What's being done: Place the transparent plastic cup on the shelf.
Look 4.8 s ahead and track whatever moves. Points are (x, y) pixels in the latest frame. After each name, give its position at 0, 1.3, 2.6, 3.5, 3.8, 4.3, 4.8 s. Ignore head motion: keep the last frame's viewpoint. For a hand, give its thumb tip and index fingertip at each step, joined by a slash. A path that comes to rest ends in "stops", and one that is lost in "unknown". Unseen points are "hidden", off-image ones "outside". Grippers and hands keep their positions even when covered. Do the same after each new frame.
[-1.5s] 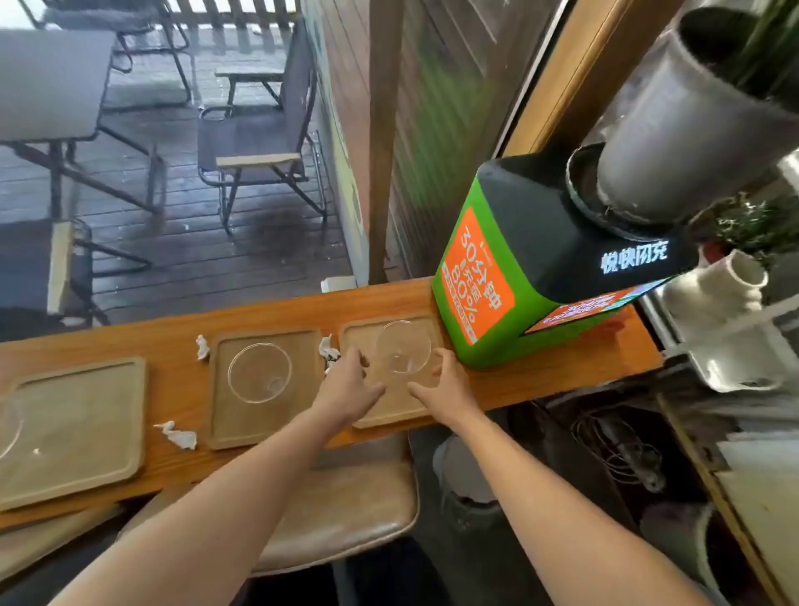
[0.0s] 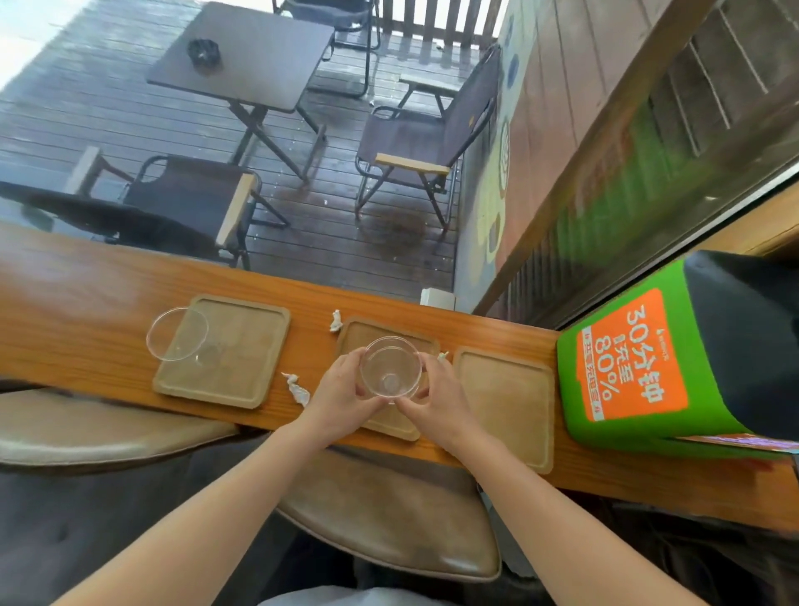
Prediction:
transparent plastic cup: (391, 367) (155, 287) (209, 313) (404, 381) (582, 525) outside outside
transparent plastic cup: (390, 377) (150, 296) (202, 318) (398, 385) (581, 537) outside outside
transparent plastic cup: (180, 336) (180, 336) (205, 325) (396, 389) (573, 536) outside outside
left hand: (396, 395)/(378, 347) (151, 319)/(140, 271) (193, 345)/(202, 302) (381, 424)/(410, 371) (562, 590)/(583, 523) outside outside
right hand: (388, 395)/(407, 354) (140, 322)/(171, 280) (185, 341)/(210, 314) (370, 399)/(421, 385) (534, 543)/(586, 535) outside outside

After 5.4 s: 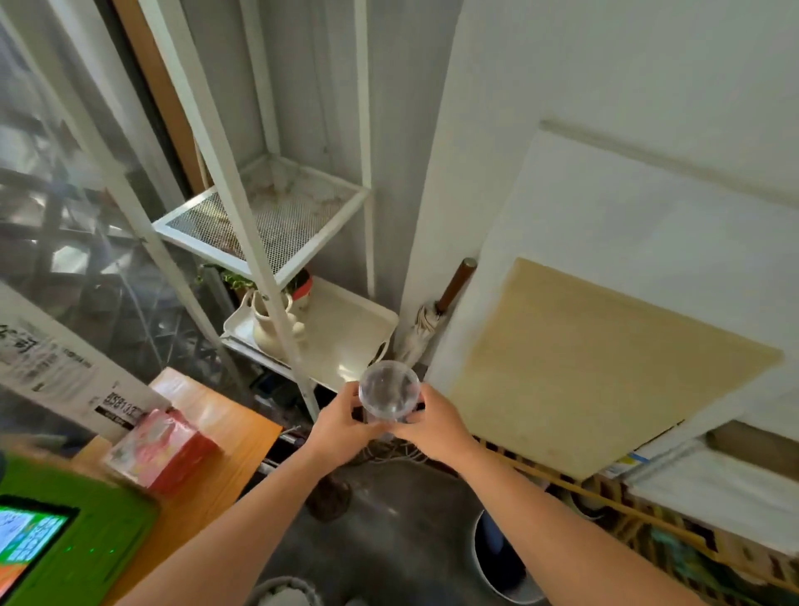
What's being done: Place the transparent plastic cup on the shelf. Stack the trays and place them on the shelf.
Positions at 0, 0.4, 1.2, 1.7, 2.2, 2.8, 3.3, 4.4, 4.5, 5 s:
transparent plastic cup: (388, 390) (359, 336) (342, 331) (344, 332) (344, 332) hidden hidden hidden hidden hidden
transparent plastic cup: (388, 395) (360, 336) (343, 330) hidden hidden hidden hidden hidden hidden hidden
transparent plastic cup: (388, 399) (361, 338) (344, 332) hidden hidden hidden hidden hidden hidden hidden
left hand: (395, 428)/(375, 385) (368, 346)/(344, 326) (347, 346)/(326, 337) (362, 397)/(349, 400) outside outside outside outside outside outside
right hand: (376, 426)/(395, 388) (357, 352)/(369, 332) (352, 340)/(353, 321) (362, 379)/(365, 367) outside outside outside outside outside outside

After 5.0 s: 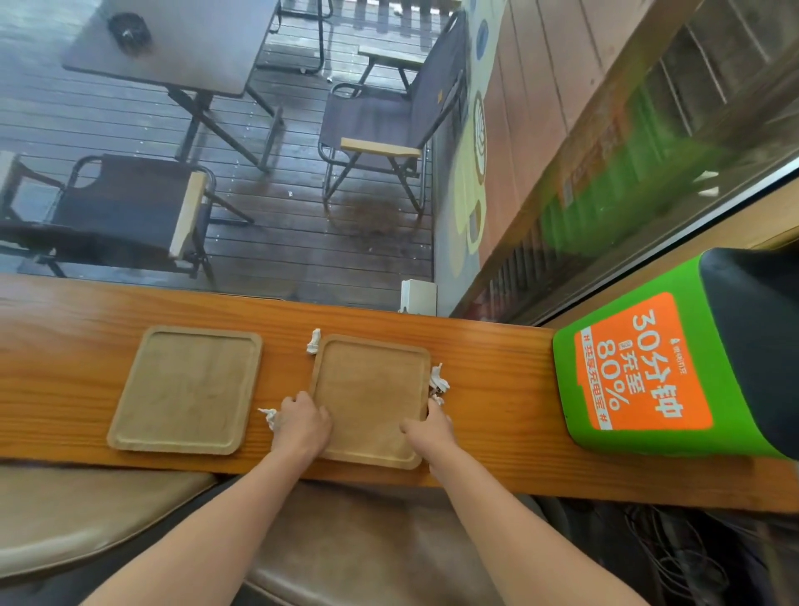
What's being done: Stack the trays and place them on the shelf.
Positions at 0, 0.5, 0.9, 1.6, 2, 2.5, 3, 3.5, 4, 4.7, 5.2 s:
square wooden tray: (370, 400) (370, 404) (369, 402) (216, 367) (198, 386) (194, 387) (191, 381) (235, 355) (477, 581) outside outside
square wooden tray: hidden hidden (374, 465) (208, 432) (199, 437) (188, 444) (177, 450) (209, 428) outside outside outside
square wooden tray: (187, 390) (187, 390) (187, 390) (187, 390) (185, 408) (181, 431) (178, 455) (209, 433) outside outside outside
left hand: (322, 403)/(310, 403) (324, 394)/(302, 404) (316, 409)/(312, 408) (137, 375)/(143, 377) (116, 395)/(125, 396) (119, 375)/(123, 392) (125, 347)/(127, 374) (168, 307)/(179, 336) (451, 512)/(415, 513) outside outside
right hand: (402, 421)/(425, 399) (400, 418)/(426, 411) (420, 412)/(434, 401) (261, 384)/(281, 375) (240, 401)/(264, 394) (220, 395)/(257, 392) (213, 363)/(260, 387) (258, 349)/(300, 365) outside outside outside

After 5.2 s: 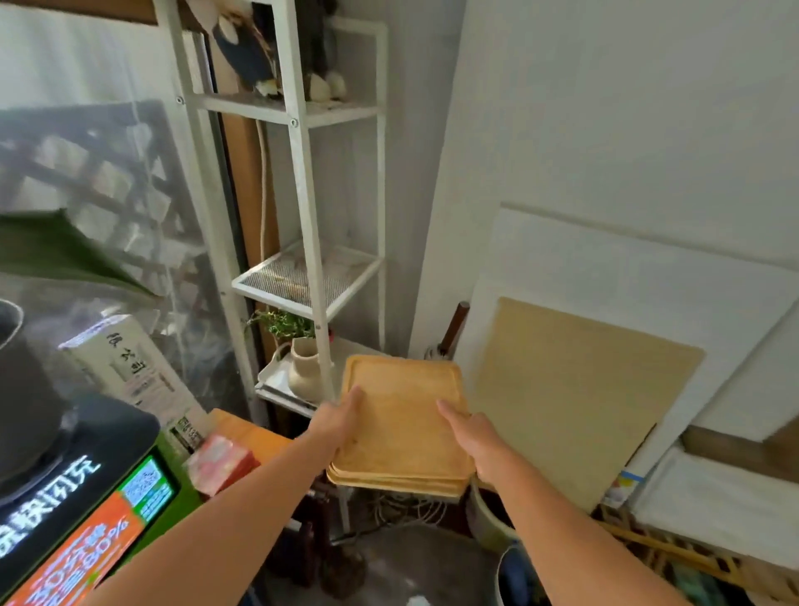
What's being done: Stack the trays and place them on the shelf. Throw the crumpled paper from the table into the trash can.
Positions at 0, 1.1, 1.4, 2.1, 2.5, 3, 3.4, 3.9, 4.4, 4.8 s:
square wooden tray: (402, 419) (322, 263) (317, 261) (321, 260) stops
square wooden tray: (398, 481) (350, 288) (344, 284) (349, 281) (350, 270) (350, 270) hidden hidden hidden hidden
square wooden tray: (398, 490) (354, 291) (348, 287) (352, 286) (353, 276) (353, 276) hidden hidden hidden hidden
left hand: (356, 380)/(340, 401) (294, 269)/(300, 285) (292, 273)/(302, 282) (310, 265)/(297, 278) (348, 268)/(339, 270) (365, 456)/(348, 452) outside outside outside outside
right hand: (436, 392)/(454, 415) (325, 241)/(334, 253) (318, 239)/(328, 249) (336, 246)/(343, 248) (363, 255)/(368, 257) (397, 420)/(409, 419) outside outside outside outside

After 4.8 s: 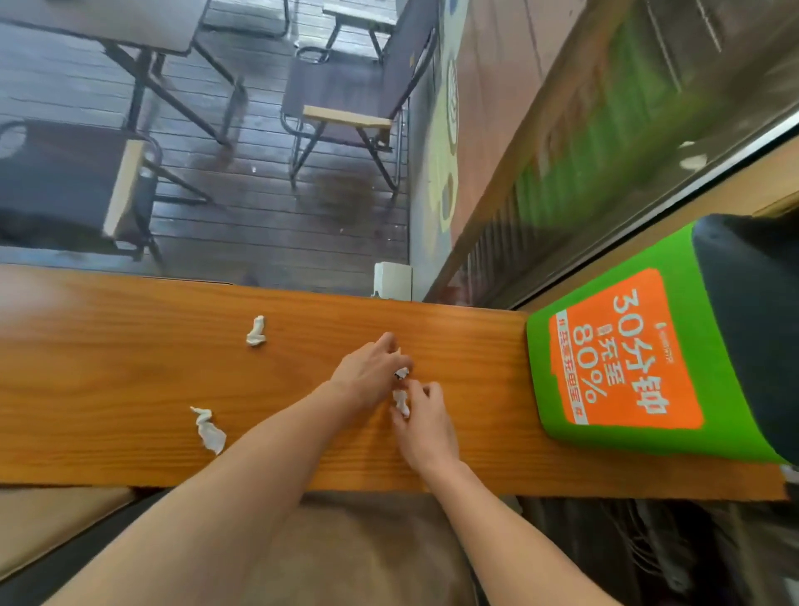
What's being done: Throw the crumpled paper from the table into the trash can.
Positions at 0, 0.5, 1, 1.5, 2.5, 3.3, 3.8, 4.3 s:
left hand: (396, 373)/(413, 360) (355, 366)/(360, 366) (250, 426)/(261, 421) (230, 428)/(208, 401) (271, 431)/(270, 430) outside outside/(588, 592) (505, 529)/(508, 516)
right hand: (394, 400)/(399, 383) (401, 395)/(396, 399) (332, 375)/(313, 388) (250, 353)/(252, 318) (353, 426)/(360, 427) outside outside (516, 538)/(521, 539)

